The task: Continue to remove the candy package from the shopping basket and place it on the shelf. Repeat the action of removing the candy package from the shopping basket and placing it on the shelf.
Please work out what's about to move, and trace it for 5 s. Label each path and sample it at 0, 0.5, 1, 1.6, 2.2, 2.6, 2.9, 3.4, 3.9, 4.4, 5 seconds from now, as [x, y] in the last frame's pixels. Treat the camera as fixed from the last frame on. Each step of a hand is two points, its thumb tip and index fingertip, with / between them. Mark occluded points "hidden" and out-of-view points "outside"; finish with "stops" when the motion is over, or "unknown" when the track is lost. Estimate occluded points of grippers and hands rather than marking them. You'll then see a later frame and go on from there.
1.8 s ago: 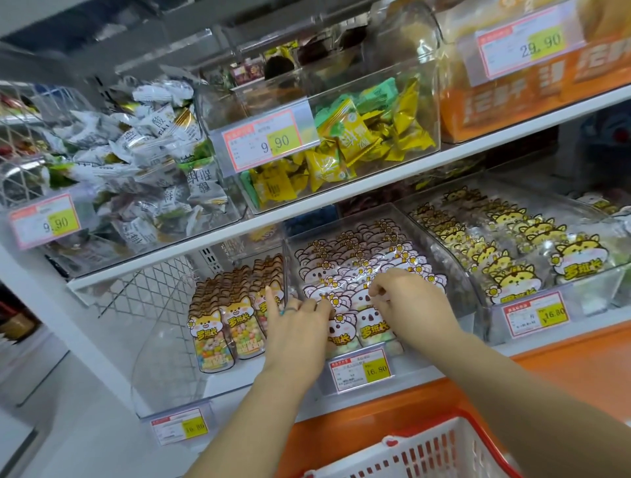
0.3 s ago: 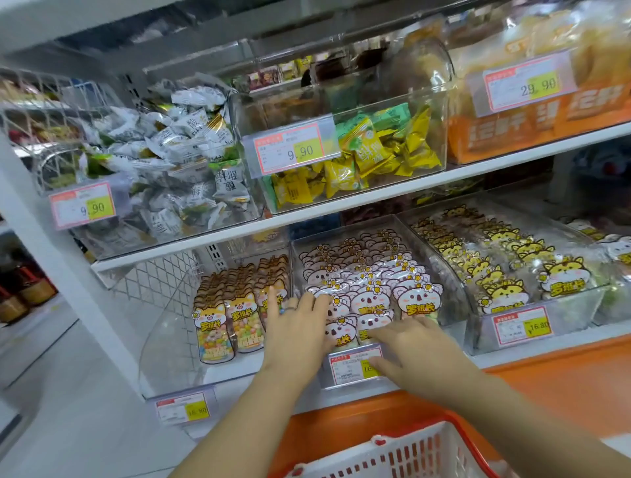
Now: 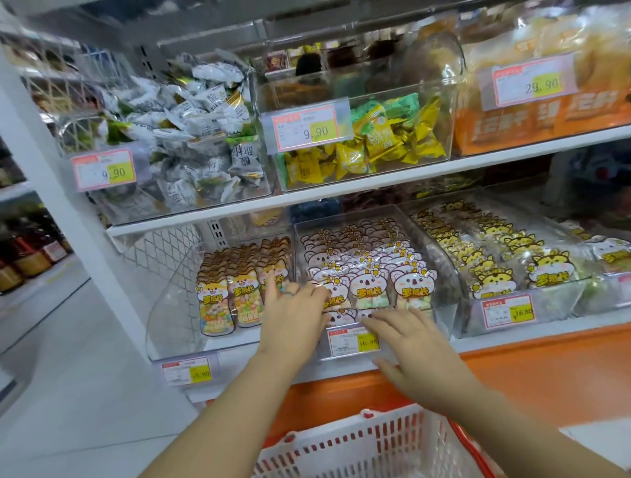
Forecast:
white koala candy pouch: [372, 321] [366, 304] [364, 304] [365, 307] [369, 302] stops
orange fox candy pouch: hidden hidden hidden hidden hidden outside outside outside outside outside [244, 452]
orange fox candy pouch: hidden hidden hidden hidden hidden hidden hidden hidden hidden outside [326, 404]
left hand: [331, 314]/[326, 298] [338, 303]/[330, 284] [335, 313]/[329, 284] [323, 314]/[329, 287] [324, 329]/[321, 303] outside outside outside outside [328, 470]/[343, 477] [259, 426]/[265, 418]
right hand: [373, 363]/[362, 324] [350, 331]/[362, 273] [351, 304]/[369, 287] [365, 305]/[371, 288] [379, 348]/[373, 321] outside outside outside outside outside [320, 398]/[337, 369]

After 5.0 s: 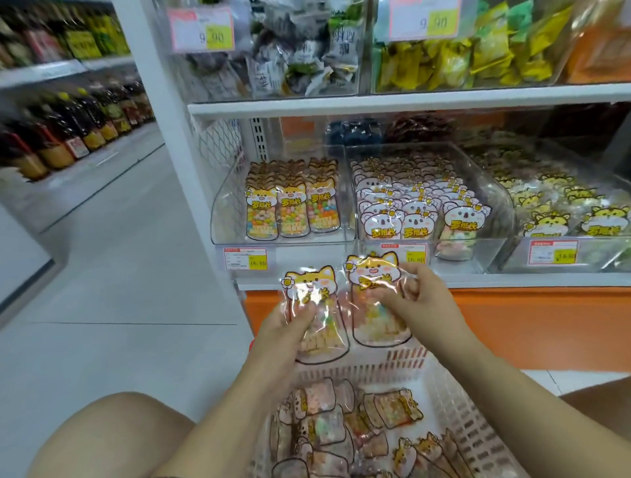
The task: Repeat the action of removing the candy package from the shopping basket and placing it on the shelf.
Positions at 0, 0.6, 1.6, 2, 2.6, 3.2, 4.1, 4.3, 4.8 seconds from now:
orange fox candy pouch: [315, 315] [244, 215] [291, 207] [272, 199] [291, 214] [295, 209] stops
orange fox candy pouch: [378, 299] [310, 192] [326, 212] [323, 212] [323, 213] [326, 206] stops
left hand: [316, 307]/[317, 304] [249, 214]/[253, 206] [291, 214]/[287, 203] [268, 203]/[269, 182] [285, 216]/[282, 206] [279, 209]/[278, 190] [264, 214]/[264, 191] [262, 212]/[261, 198] [263, 223]/[269, 203]
right hand: [373, 292]/[389, 273] [316, 194]/[313, 174] [327, 198]/[323, 185] [333, 199]/[323, 187] [334, 200]/[325, 187] [302, 245]/[286, 232] [302, 241]/[289, 222] [303, 241]/[289, 223] [307, 243]/[292, 233]

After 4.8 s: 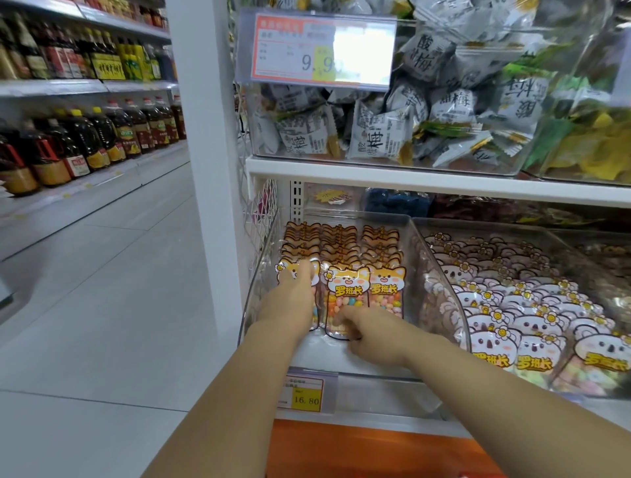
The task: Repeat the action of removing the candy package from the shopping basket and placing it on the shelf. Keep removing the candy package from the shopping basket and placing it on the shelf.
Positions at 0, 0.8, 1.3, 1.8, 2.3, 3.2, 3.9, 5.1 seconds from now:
left hand: [299, 307]/[309, 281] [316, 344]/[327, 320] [321, 351]/[327, 325] [390, 358]/[403, 337] outside outside outside outside
right hand: [356, 342]/[334, 322] [347, 353]/[322, 311] [356, 357]/[334, 328] [461, 438]/[435, 417] outside outside outside outside

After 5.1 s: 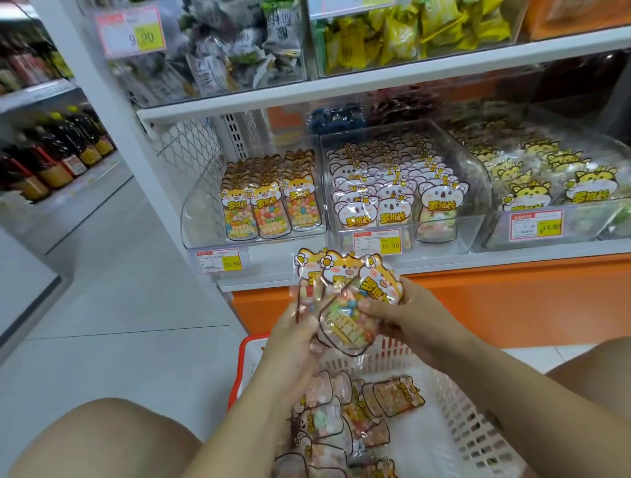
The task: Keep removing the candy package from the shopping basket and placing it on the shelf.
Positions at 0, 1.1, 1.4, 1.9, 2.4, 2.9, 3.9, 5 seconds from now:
orange fox candy pouch: [360, 306] [262, 180] [250, 206] [270, 218] [250, 209] [250, 209] [272, 212] [272, 212]
orange fox candy pouch: [338, 276] [209, 215] [174, 218] [183, 221] [210, 222] [289, 180] [301, 197] [301, 197]
orange fox candy pouch: [310, 279] [189, 214] [141, 205] [147, 208] [173, 208] [207, 186] [236, 207] [239, 212]
left hand: [333, 309]/[336, 298] [212, 210]/[222, 207] [174, 219]/[174, 215] [177, 222]/[178, 217] [198, 219]/[198, 215] [213, 197]/[219, 189] [264, 227]/[255, 222] [270, 238]/[270, 238]
right hand: [357, 311]/[361, 290] [277, 166]/[281, 168] [252, 197]/[252, 188] [248, 207]/[247, 188] [221, 179]/[225, 179] [294, 172]/[293, 165] [274, 238]/[274, 235] [284, 241]/[274, 233]

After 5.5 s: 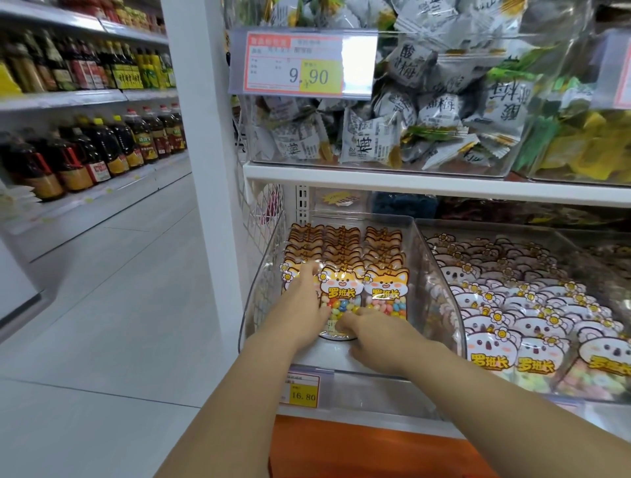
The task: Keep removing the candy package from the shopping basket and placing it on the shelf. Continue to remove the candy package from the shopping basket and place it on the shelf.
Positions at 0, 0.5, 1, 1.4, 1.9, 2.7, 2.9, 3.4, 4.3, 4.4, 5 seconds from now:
orange fox candy pouch: [295, 279] [303, 287] [305, 284] [300, 294] [300, 294] [296, 300] stops
left hand: [330, 306]/[322, 264] [299, 298]/[290, 280] [295, 288]/[285, 274] [320, 346]/[322, 333] [330, 350]/[329, 331] [349, 325]/[340, 323] [392, 341]/[397, 319] outside outside outside outside
right hand: [353, 345]/[337, 323] [352, 345]/[335, 327] [344, 349]/[324, 325] [347, 345]/[327, 326] [351, 337]/[334, 311] [368, 317]/[350, 311] [418, 365]/[396, 348] outside outside outside outside

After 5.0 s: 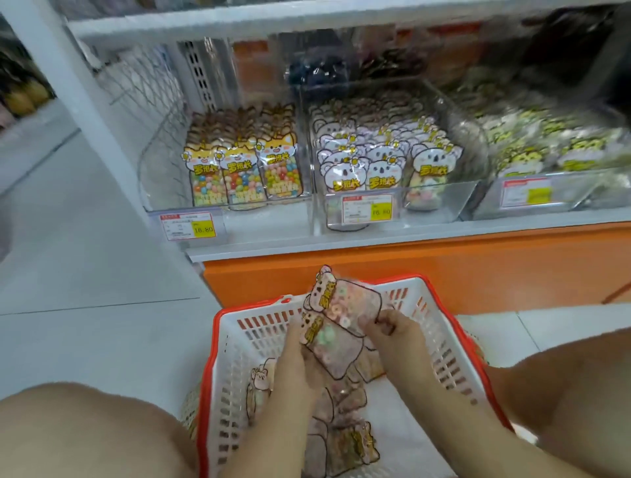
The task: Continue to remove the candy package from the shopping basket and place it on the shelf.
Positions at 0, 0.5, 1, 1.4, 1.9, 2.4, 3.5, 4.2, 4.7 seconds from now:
koala pouch of pink ring candy: [345, 301] [346, 255] [362, 187] [407, 125] [375, 130] [398, 147] [400, 173] [386, 188] [386, 180]
koala pouch of pastel candy: [330, 345] [320, 272] [339, 182] [399, 70] [364, 91] [387, 114] [348, 173] [355, 181] [358, 180]
white koala candy pouch: [320, 370] [334, 300] [369, 126] [465, 96] [429, 187] [449, 184] [449, 184] [449, 184] hidden
left hand: [308, 319]/[323, 327] [315, 260]/[335, 259] [357, 178]/[334, 168] [408, 121]/[393, 81] [377, 129]/[359, 99] [400, 147]/[384, 111] [311, 169]/[338, 155] [339, 185]/[348, 160] [344, 195]/[347, 174]
right hand: [361, 323]/[375, 341] [358, 296]/[357, 279] [413, 136]/[409, 109] [446, 104]/[447, 87] [450, 165]/[434, 158] [409, 149]/[421, 99] [416, 169]/[413, 145] [407, 178]/[404, 157] [382, 166]/[384, 169]

